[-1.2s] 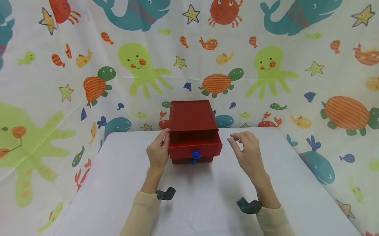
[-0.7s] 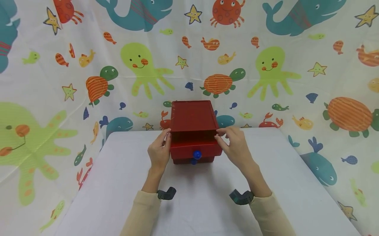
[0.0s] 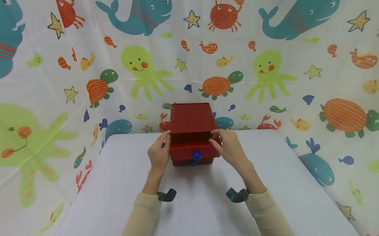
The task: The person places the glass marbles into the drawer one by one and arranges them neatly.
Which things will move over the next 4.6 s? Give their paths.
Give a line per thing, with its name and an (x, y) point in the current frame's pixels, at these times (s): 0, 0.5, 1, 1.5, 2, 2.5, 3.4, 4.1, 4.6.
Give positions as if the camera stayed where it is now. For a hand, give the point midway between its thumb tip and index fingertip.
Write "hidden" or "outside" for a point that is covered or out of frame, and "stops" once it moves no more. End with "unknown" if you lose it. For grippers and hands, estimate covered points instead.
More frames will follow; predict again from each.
red upper drawer with blue knob: (195, 147) (195, 147) (195, 147) (195, 147) (195, 147) (195, 147) (191, 146) (190, 144) (189, 141)
left hand: (166, 134) (166, 134) (166, 134) (165, 134) (166, 134) (165, 140) (162, 145) (161, 146) (162, 141)
right hand: (208, 138) (205, 137) (204, 137) (205, 136) (209, 136) (212, 140) (213, 147) (212, 146) (210, 141)

